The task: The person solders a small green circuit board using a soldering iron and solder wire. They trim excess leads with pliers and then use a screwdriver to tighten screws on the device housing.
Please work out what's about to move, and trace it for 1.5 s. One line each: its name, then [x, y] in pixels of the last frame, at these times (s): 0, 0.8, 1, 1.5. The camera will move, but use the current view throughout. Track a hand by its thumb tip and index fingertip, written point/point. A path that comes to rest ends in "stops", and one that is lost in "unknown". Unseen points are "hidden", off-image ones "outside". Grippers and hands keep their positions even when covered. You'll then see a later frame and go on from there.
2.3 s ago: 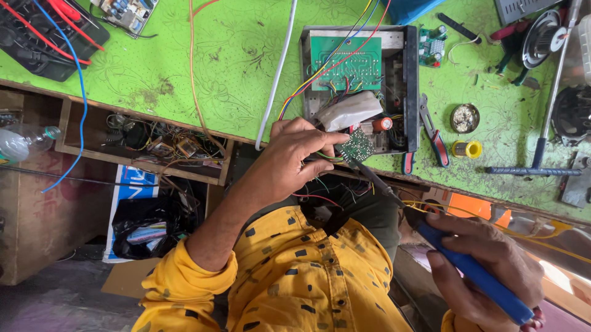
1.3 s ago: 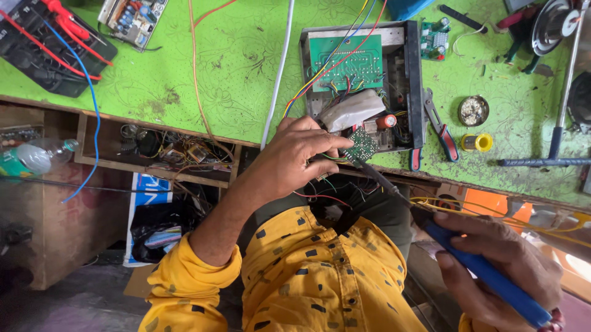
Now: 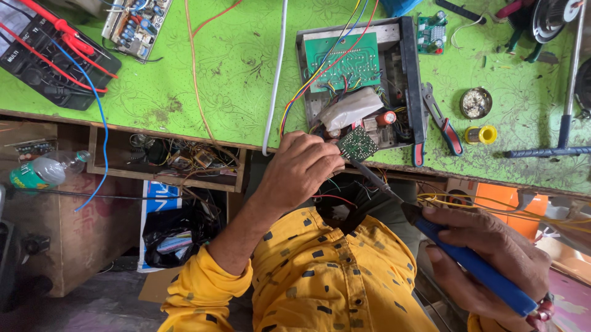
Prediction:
blue-handled soldering iron: [445, 238] [435, 241] [435, 240] [417, 241]
small green circuit board: [357, 145] [353, 145] [354, 145] [342, 151]
left hand: [339, 169]/[340, 160] [335, 169]/[335, 160] [335, 170]/[335, 159] [326, 176]/[325, 166]
right hand: [431, 241]/[453, 234] [422, 242]/[438, 232] [420, 238]/[438, 230] [405, 245]/[422, 238]

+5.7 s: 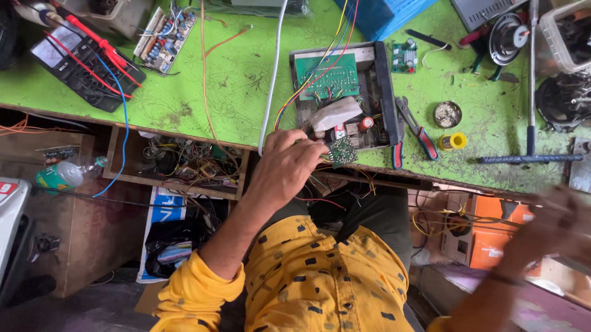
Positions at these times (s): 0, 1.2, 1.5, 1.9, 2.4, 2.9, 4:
red-handled wire stripper pliers: [411, 131] [409, 123] [412, 126] [409, 124] [463, 147] [354, 194] [352, 189]
small green circuit board: [341, 152] [348, 146] [349, 148] stops
left hand: [320, 161]/[325, 146] [342, 173]/[341, 167] [343, 175]/[343, 167] [343, 172]/[342, 167] [348, 165]/[343, 160] [348, 169]/[344, 163] [346, 176]/[342, 172]
right hand: [520, 193]/[542, 192] [393, 150]/[413, 145] [403, 150]/[419, 143] [406, 147]/[419, 143] [464, 173]/[449, 151] [348, 218]/[342, 184] [343, 207]/[339, 182]

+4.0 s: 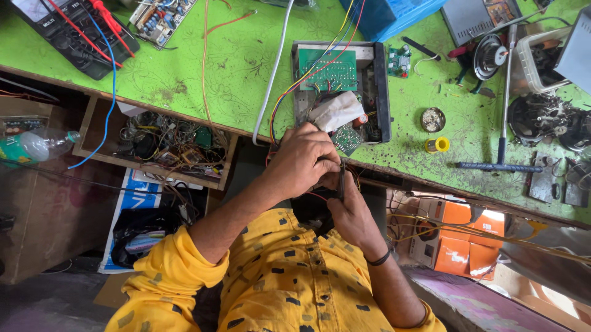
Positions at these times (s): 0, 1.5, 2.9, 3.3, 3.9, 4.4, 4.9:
red-handled wire stripper pliers: [342, 182] [350, 175] [363, 197] [345, 178] [344, 179] stops
small green circuit board: [346, 140] [340, 146] [336, 149] [332, 144] stops
left hand: [338, 168]/[334, 164] [340, 155]/[335, 149] [340, 152]/[336, 146] [334, 140]/[335, 144] [334, 144]/[336, 143] [330, 145]/[334, 146] [327, 145]/[331, 146]
right hand: [331, 200]/[328, 175] [336, 183]/[346, 172] [360, 188]/[358, 191] [344, 172]/[345, 168] [342, 177]/[344, 172] [340, 175]/[337, 170] [336, 175]/[333, 170]

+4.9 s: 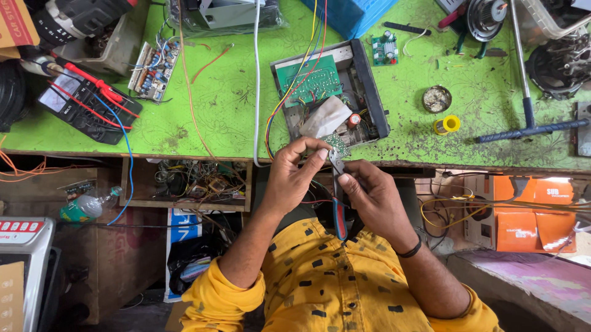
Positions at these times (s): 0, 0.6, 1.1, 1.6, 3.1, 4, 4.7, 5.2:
red-handled wire stripper pliers: [339, 184] [330, 180] [415, 129] [410, 137] [401, 122] stops
green-handled cutters: [471, 43] [471, 43] [471, 43] [471, 43] [471, 43] outside hidden hidden
left hand: [325, 152]/[329, 152] [318, 150]/[325, 148] [323, 159]/[316, 141] [389, 219]/[385, 176] [311, 139]/[314, 138] [313, 138]/[314, 137] [325, 130]/[325, 128] [329, 145]/[328, 139]
right hand: [342, 179]/[340, 174] [334, 176]/[334, 174] [418, 129]/[428, 120] [413, 131]/[417, 119] [455, 49]/[466, 47] outside outside [418, 129]/[424, 113]

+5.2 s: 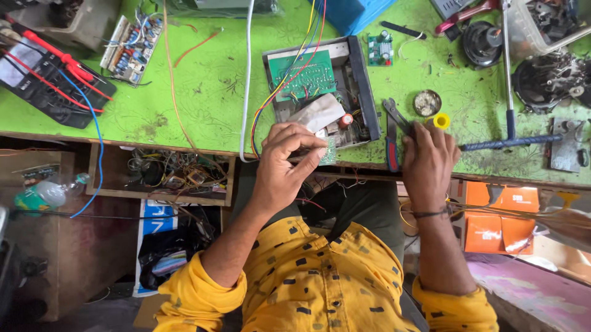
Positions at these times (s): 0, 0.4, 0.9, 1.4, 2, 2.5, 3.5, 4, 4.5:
red-handled wire stripper pliers: [397, 127] [430, 144] [330, 165] [331, 168] [332, 172] [336, 164] [329, 184] [342, 169] [332, 167]
left hand: [322, 151]/[321, 145] [322, 147]/[321, 135] [310, 140]/[314, 130] [309, 144]/[315, 135] [309, 148]/[314, 139] [305, 143]/[310, 135] [312, 152]/[315, 146] [311, 143]/[307, 130] [301, 138]/[304, 126]
right hand: [410, 138]/[416, 122] [433, 142]/[437, 135] [337, 164]/[342, 148] [337, 168]/[344, 155] [338, 172]/[342, 156] [341, 159]/[339, 155] [336, 177]/[345, 169] [352, 170]/[356, 159] [342, 167]/[346, 149]

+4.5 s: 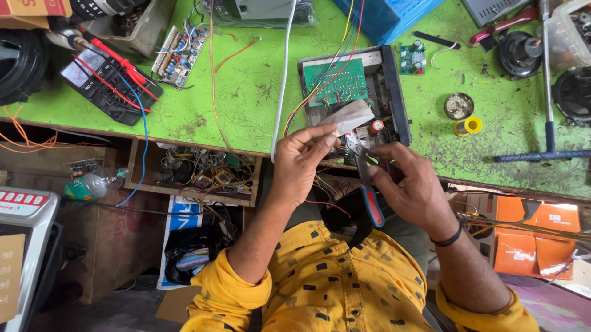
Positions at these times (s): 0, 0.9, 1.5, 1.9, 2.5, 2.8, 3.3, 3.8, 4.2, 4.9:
red-handled wire stripper pliers: [364, 170] [355, 161] [359, 167] [360, 169] [355, 166] [350, 162] [350, 166] [362, 160] [351, 171] [510, 147]
left hand: [333, 141]/[336, 130] [333, 143]/[336, 134] [333, 144]/[337, 133] [331, 139]/[325, 121] [326, 141]/[332, 131] [326, 143]/[331, 132] [325, 144]/[329, 133] [321, 140]/[325, 125] [324, 143]/[328, 133] [325, 166]/[324, 151]
right hand: [372, 171]/[376, 153] [367, 163]/[372, 149] [372, 163]/[373, 149] [371, 167]/[371, 153] [363, 162]/[362, 144] [361, 164]/[361, 144] [361, 166]/[360, 147] [369, 157]/[369, 141] [360, 169]/[362, 151] [523, 148]/[529, 141]

